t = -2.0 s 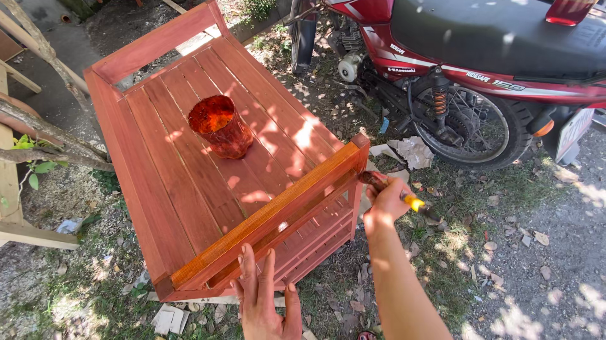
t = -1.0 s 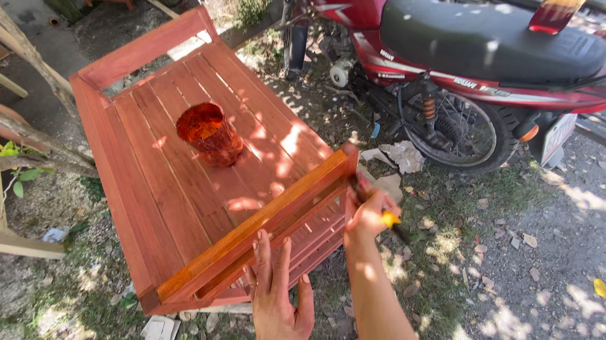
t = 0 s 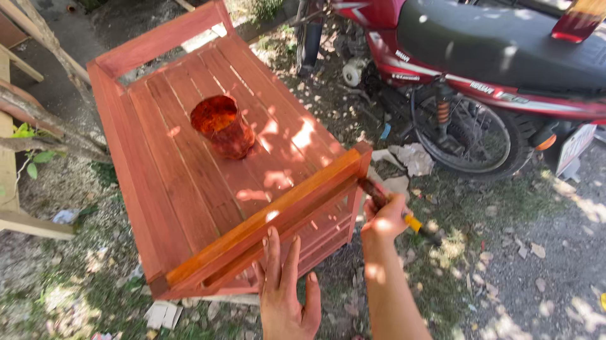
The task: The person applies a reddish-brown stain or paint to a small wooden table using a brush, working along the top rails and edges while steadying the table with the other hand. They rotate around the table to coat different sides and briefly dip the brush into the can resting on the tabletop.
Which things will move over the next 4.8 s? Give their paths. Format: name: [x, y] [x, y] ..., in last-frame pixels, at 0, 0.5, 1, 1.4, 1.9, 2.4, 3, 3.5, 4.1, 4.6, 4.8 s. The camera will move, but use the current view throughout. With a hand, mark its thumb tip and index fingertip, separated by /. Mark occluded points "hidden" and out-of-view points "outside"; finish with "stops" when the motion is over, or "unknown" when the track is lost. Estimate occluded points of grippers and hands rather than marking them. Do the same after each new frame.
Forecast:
yellow-handled paintbrush: [398, 211] [396, 216] [397, 194] [403, 190] [419, 191] [407, 221] [396, 217] [393, 216] [398, 213] [365, 225] [330, 251]
left hand: [309, 274]/[292, 238] [309, 281]/[291, 242] [309, 277]/[292, 241] [303, 272]/[283, 234] [299, 261]/[278, 224] [278, 278]/[254, 242] [271, 294]/[250, 257] [264, 296]/[246, 259] [271, 297]/[254, 259] [258, 300]/[237, 263] [255, 307]/[233, 269]
right hand: [394, 186]/[390, 192] [398, 191]/[389, 196] [389, 177]/[386, 183] [397, 170]/[391, 173] [419, 165]/[411, 169] [399, 189]/[401, 192] [387, 191]/[380, 195] [384, 191]/[385, 196] [388, 191]/[401, 191] [357, 204]/[375, 209] [321, 229]/[338, 231]

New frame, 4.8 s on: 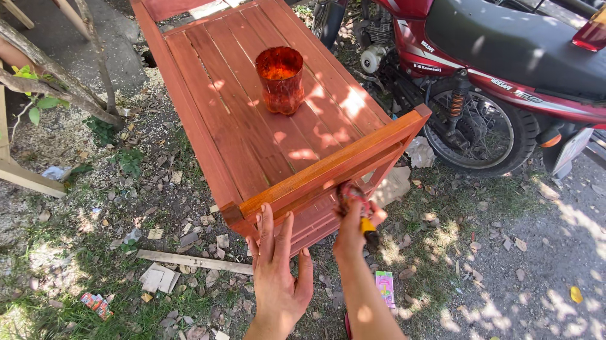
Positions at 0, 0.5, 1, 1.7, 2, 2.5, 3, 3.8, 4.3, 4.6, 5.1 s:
yellow-handled paintbrush: [360, 215] [288, 261] [355, 217] [285, 259] [382, 232] [476, 137] [437, 57] [318, 14] [254, 24] [250, 32] [269, 40]
red-stained plastic cup: [280, 80] [280, 80] [280, 80] [280, 80] [280, 80] [280, 80] [280, 80] [280, 80] [269, 100] [269, 102] [276, 73]
left hand: [304, 252]/[287, 214] [254, 260]/[247, 217] [231, 265]/[224, 224] [221, 252]/[211, 213] [262, 232]/[261, 196] [362, 173]/[353, 152] [359, 88]/[345, 62] [328, 88]/[299, 81] [286, 97]/[257, 141] [280, 96]/[250, 121] [279, 85]/[261, 87]
right hand: [355, 194]/[368, 198] [288, 238]/[304, 233] [355, 197]/[364, 204] [272, 242]/[287, 239] [371, 219]/[372, 210] [474, 127]/[459, 119] [436, 43]/[415, 39] [313, 5]/[295, 11] [250, 22]/[237, 27] [245, 30]/[232, 32] [275, 46]/[258, 51]

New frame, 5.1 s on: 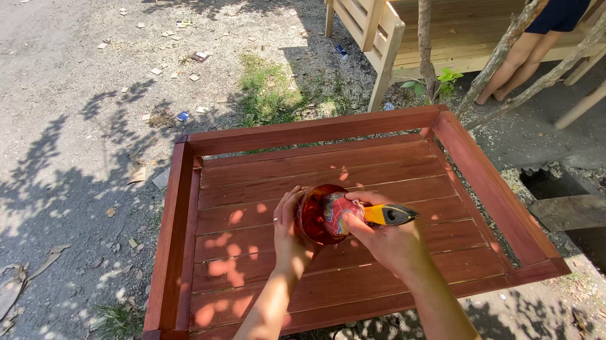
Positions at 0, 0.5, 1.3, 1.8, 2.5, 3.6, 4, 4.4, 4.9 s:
yellow-handled paintbrush: [362, 214] [352, 212] [401, 207] [443, 216] outside [522, 172] [466, 118] [457, 97] [464, 122]
red-stained plastic cup: [321, 215] [349, 211] [363, 211] [393, 224] [389, 205] [401, 212] stops
left hand: [334, 232]/[302, 194] [357, 227]/[326, 189] [362, 221]/[347, 187] [390, 246]/[378, 200] [404, 227]/[368, 191] [425, 209]/[417, 178] [438, 222]/[428, 197] [442, 237]/[431, 206] [450, 208]/[436, 186]
right hand: [347, 216]/[346, 198] [345, 219]/[343, 205] [396, 202]/[389, 197] [441, 214]/[434, 206] [595, 240]/[601, 220] [503, 183]/[510, 161] [451, 127]/[456, 109] [440, 106]/[449, 87] [447, 130]/[448, 111]

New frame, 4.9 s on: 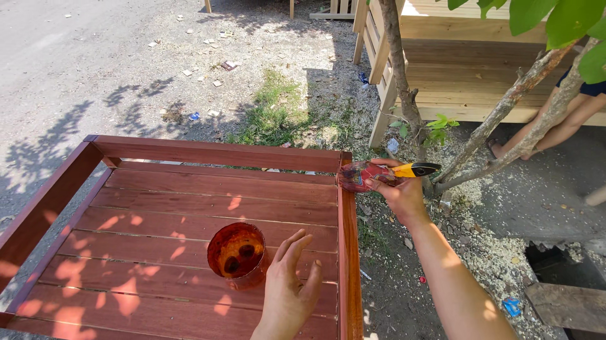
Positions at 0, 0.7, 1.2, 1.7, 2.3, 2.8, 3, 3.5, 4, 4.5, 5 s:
yellow-handled paintbrush: [386, 174] [362, 150] [365, 170] [378, 286] [362, 227] [365, 331] [363, 294] [377, 337] [383, 331] [386, 326] [386, 301]
left hand: [315, 263]/[309, 235] [306, 270]/[285, 251] [291, 281]/[268, 265] [275, 293]/[264, 280] outside/[245, 327] outside outside outside outside outside outside
right hand: [367, 179]/[373, 160] [343, 153]/[343, 133] [349, 180]/[346, 158] [355, 286]/[353, 264] [341, 243]/[333, 218] outside/[326, 334] [353, 333]/[330, 303] outside/[336, 339] outside [376, 326]/outside [374, 316]/[356, 322]

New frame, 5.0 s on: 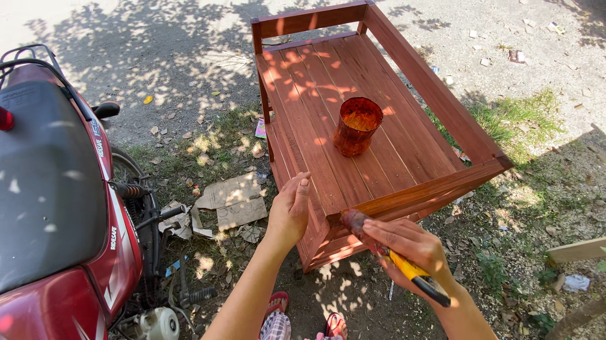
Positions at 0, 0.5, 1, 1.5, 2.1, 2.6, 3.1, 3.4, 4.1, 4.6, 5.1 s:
yellow-handled paintbrush: [390, 252] [378, 248] [389, 268] [359, 269] [329, 283] [332, 284] [342, 277] [323, 289] [319, 293] [330, 301] [321, 286]
left hand: [304, 181]/[307, 173] [308, 185]/[311, 178] [320, 206]/[315, 183] [314, 208]/[318, 184] [308, 202]/[314, 183] [311, 206]/[317, 187] [307, 205]/[314, 187] stops
right hand: [372, 251]/[361, 229] [366, 243]/[370, 222] [365, 254]/[382, 224] [354, 245]/[386, 248] [335, 248]/[362, 252] [333, 248]/[360, 252] [333, 251]/[358, 256] [322, 259]/[346, 261] [316, 262]/[344, 266] [319, 267]/[346, 271] [319, 267]/[341, 265]

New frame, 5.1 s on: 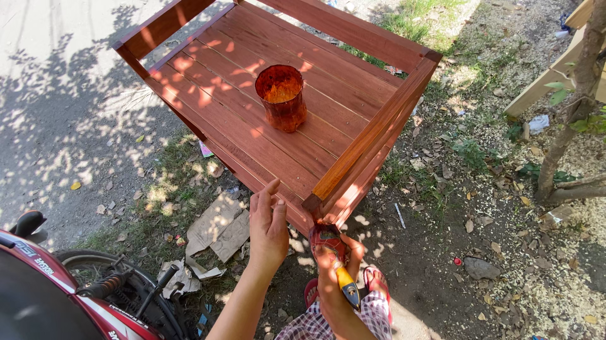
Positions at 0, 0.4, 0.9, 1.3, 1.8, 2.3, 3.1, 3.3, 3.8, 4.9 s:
yellow-handled paintbrush: [336, 263] [338, 266] [334, 268] [347, 258] [344, 261] [358, 242] [431, 125] [450, 101] [370, 203] [375, 193]
left hand: [280, 201]/[276, 181] [283, 200]/[279, 181] [284, 198]/[281, 177] [281, 195]/[278, 175] [289, 188]/[286, 169] [288, 181]/[281, 159] [326, 165]/[319, 138] [340, 155]/[331, 129] [330, 148]/[323, 124] [318, 160]/[313, 135]
right hand: [324, 249]/[344, 234] [322, 247]/[345, 235] [318, 248]/[338, 238] [324, 238]/[344, 224] [328, 233]/[354, 218] [345, 215]/[370, 203] [417, 102]/[445, 94] [433, 85]/[458, 79] [354, 183]/[374, 171] [357, 177]/[379, 169]

